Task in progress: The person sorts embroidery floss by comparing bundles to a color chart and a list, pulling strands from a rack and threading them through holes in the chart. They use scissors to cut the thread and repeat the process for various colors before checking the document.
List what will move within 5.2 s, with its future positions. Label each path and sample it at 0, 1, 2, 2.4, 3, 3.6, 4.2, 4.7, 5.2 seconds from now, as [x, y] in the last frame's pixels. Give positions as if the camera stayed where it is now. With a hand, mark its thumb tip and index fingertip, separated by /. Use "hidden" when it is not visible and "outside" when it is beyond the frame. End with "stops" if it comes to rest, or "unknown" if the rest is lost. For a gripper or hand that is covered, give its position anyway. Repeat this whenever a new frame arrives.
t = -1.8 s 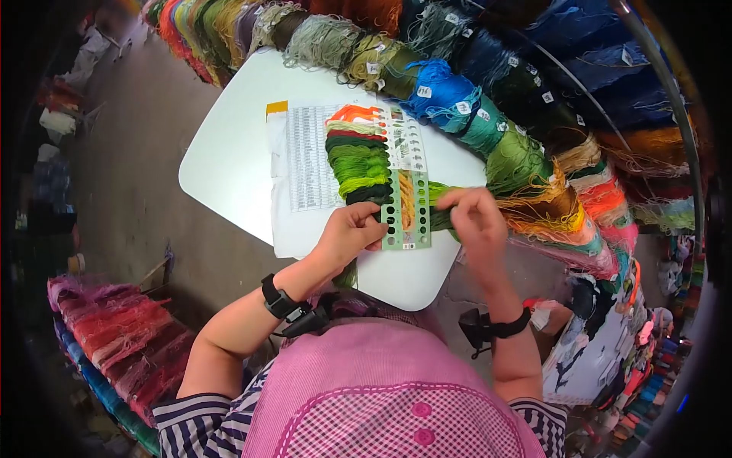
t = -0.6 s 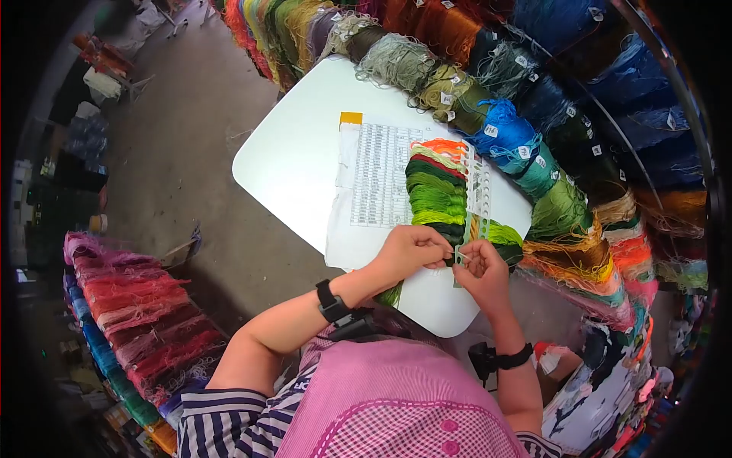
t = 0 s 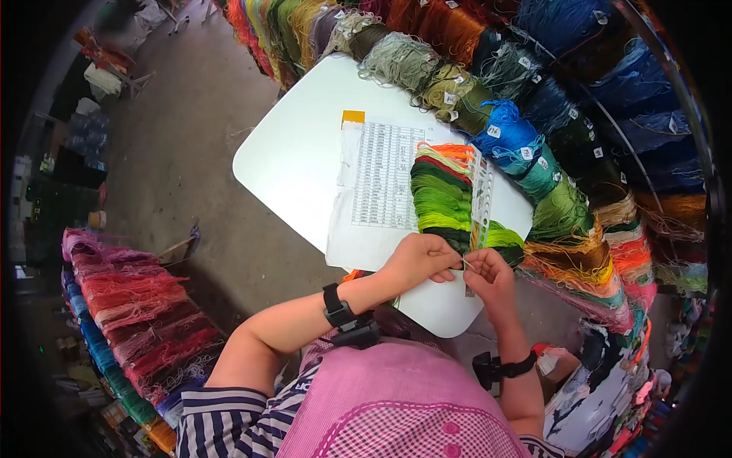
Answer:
cream floss strand: [464, 262] [473, 263] [434, 240] stops
pale pink floss strand: hidden hidden hidden hidden hidden [628, 326] [614, 337] [526, 312] [553, 291]
left hand: [457, 258]/[457, 262] [470, 293]/[480, 275] [247, 178]/[245, 166] [319, 158]/[314, 148] [317, 134]/[320, 133] [383, 158]/[387, 163] [409, 177]/[415, 177] [505, 294]/[489, 291] [432, 232]/[422, 247]
right hand: [465, 273]/[468, 259] [464, 260]/[487, 247] [631, 276]/[631, 273] [648, 268]/[648, 272] [640, 301]/[638, 301] [633, 334]/[632, 332] [625, 356]/[625, 353] [548, 352]/[554, 344] [622, 372]/[620, 368]

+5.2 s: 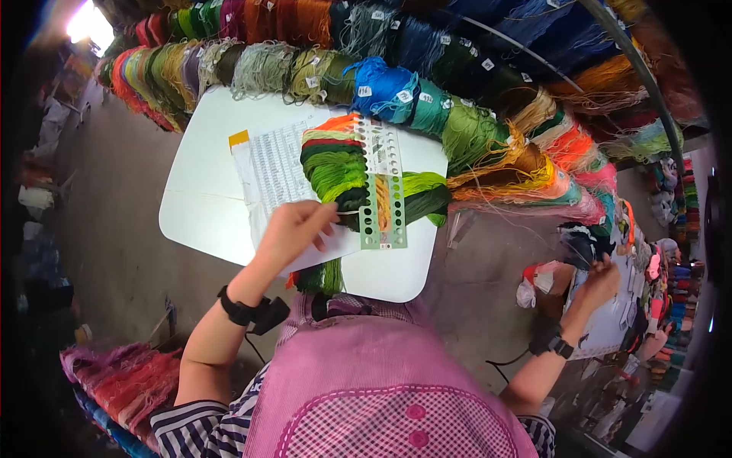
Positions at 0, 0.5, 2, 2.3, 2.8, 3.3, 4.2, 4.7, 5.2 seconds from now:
perforated floss chart card with threads: [381, 183] [387, 184] [385, 178] [384, 179] [389, 174] [630, 130] [375, 182] [377, 186] [381, 196]
cream floss strand: [348, 213] [348, 213] [348, 213] [348, 213] [348, 213] [400, 202] hidden hidden hidden
pale pink floss strand: [503, 213] [390, 221] [256, 229] [343, 229] [343, 229] [400, 215] hidden hidden hidden
left hand: [332, 209]/[332, 227] [375, 235]/[376, 222] [150, 222]/[156, 217] [244, 221]/[227, 183] [275, 240]/[240, 176] [256, 238]/[222, 178] [246, 227]/[230, 188] [246, 214]/[231, 181] [244, 210]/[230, 179]
right hand: [613, 260]/[609, 257] [395, 226]/[395, 222] [387, 209]/[383, 207] [392, 195]/[405, 180] [390, 200]/[407, 179] [633, 193]/[637, 160] [384, 197]/[383, 177] [375, 232]/[382, 186] [390, 230]/[390, 204]

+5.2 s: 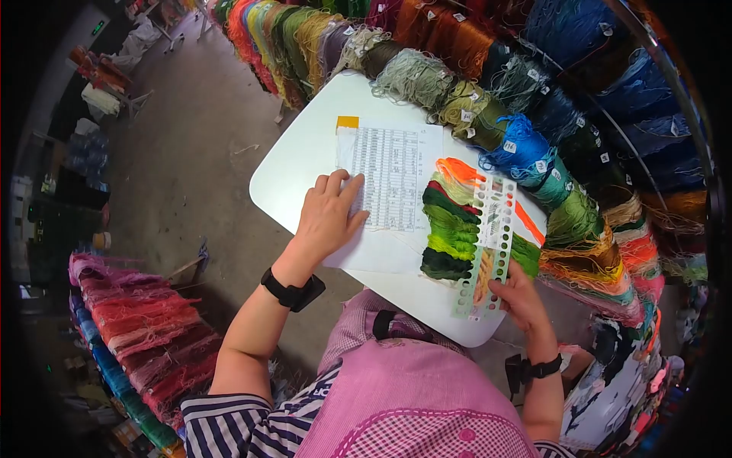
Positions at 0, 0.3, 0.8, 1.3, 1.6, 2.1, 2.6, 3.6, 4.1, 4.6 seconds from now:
left hand: [362, 214]/[360, 178] [361, 213]/[362, 177] [362, 215]/[362, 181] [532, 328]/[530, 314] [591, 361]/[595, 349] [635, 333]/[635, 326] [653, 334]/[661, 324] [649, 331]/[652, 328] stops
right hand: [490, 283]/[493, 257] [486, 283]/[490, 259] [536, 317]/[535, 301] [586, 370]/[585, 362] [616, 375]/[616, 369] [648, 331]/[647, 324] [647, 336]/[647, 330] [648, 326]/[647, 324] [655, 306]/[657, 305] [644, 323]/[644, 317]

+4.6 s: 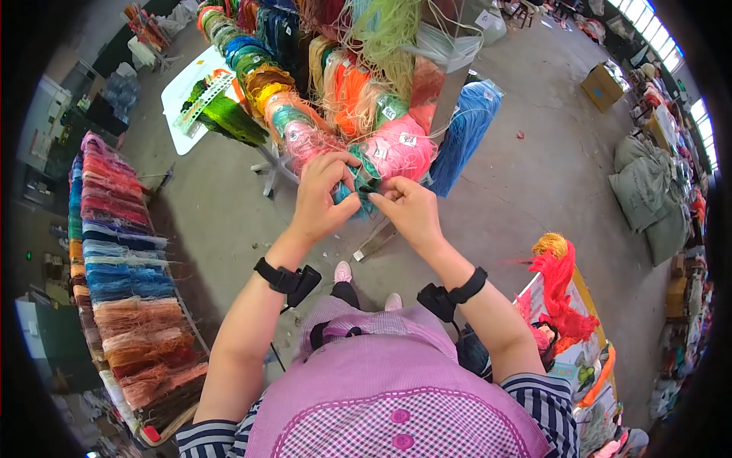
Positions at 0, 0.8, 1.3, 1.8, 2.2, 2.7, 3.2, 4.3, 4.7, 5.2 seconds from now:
teal green floss strand: [371, 190] [382, 194] [397, 203] [400, 200] [395, 202] [398, 203] [396, 205] [403, 199] [424, 212] [414, 209]
left hand: [353, 197]/[344, 188] [347, 205]/[343, 192] [393, 209]/[402, 212] [385, 210]/[395, 209] [377, 216]/[393, 210] [369, 216]/[385, 209] [374, 216]/[390, 216] [369, 177]/[371, 166] [380, 179]/[383, 166] [352, 162]/[352, 159]
right hand: [376, 202]/[384, 195] [397, 211]/[391, 210] [416, 219]/[408, 221] [419, 213]/[411, 214] [402, 220]/[397, 219] [404, 221]/[401, 219] [396, 229]/[391, 225] [412, 217]/[413, 223] [447, 233]/[446, 241] [449, 237]/[446, 244]

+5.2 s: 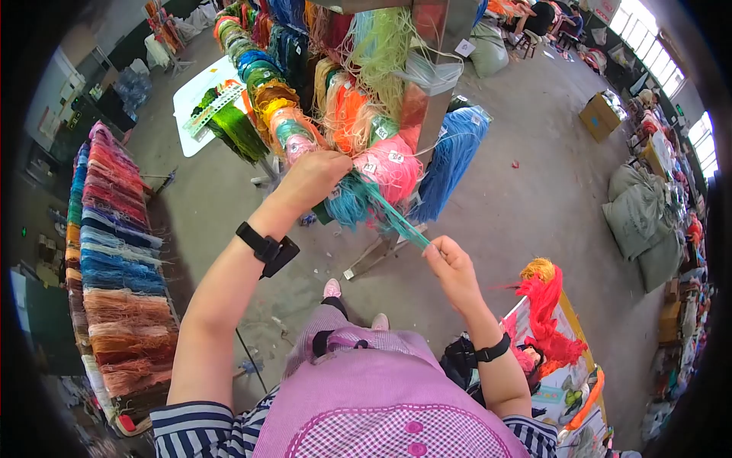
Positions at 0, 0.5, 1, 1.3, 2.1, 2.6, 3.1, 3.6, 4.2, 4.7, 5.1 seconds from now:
teal green floss strand: [397, 220] [460, 247] [473, 297] [266, 282] [142, 166] [175, 134] [189, 127] [186, 129] [187, 125] [186, 127] [186, 113]
left hand: [343, 174]/[344, 171] [345, 174]/[345, 170] [305, 162]/[308, 145] [244, 277]/[257, 255] [106, 161]/[111, 165] [167, 134]/[169, 137] [182, 124]/[185, 128] [181, 121]/[187, 121] [184, 116]/[186, 119] [176, 123]/[184, 125] [179, 98]/[179, 102]
right hand: [428, 247]/[425, 254] [556, 315]/[553, 315] [524, 338]/[524, 339] [267, 278]/[270, 282] [225, 186]/[229, 183] [173, 136]/[177, 134] [179, 124]/[183, 123] [182, 123]/[185, 122] [179, 125]/[188, 121] stops

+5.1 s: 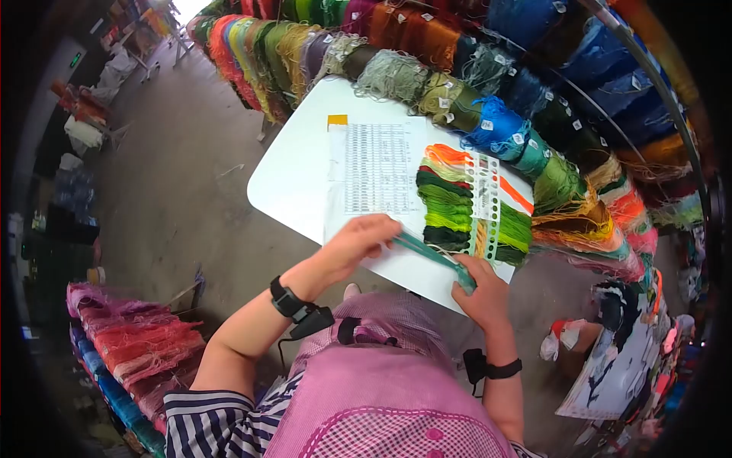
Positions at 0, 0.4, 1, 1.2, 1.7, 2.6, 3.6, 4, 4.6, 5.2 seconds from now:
teal green floss strand: [429, 252] [395, 242] [347, 211] [355, 212] stops
light blue floss strand: hidden hidden hidden hidden hidden hidden hidden [646, 281] [649, 283] [602, 380]
left hand: [396, 228]/[398, 237] [335, 217]/[342, 233] [256, 167]/[261, 183] [313, 178]/[311, 180] [347, 197]/[351, 168] [472, 246]/[471, 238] [657, 296]/[661, 291] [654, 286]/[656, 283] stops
right hand: [458, 285]/[460, 259] [449, 281]/[451, 256] [450, 280]/[453, 255] [447, 281]/[452, 254] [444, 285]/[450, 251] [621, 317]/[621, 312] [650, 287]/[649, 285] [646, 288]/[645, 287] [649, 287]/[647, 289] [604, 417]/[601, 422]

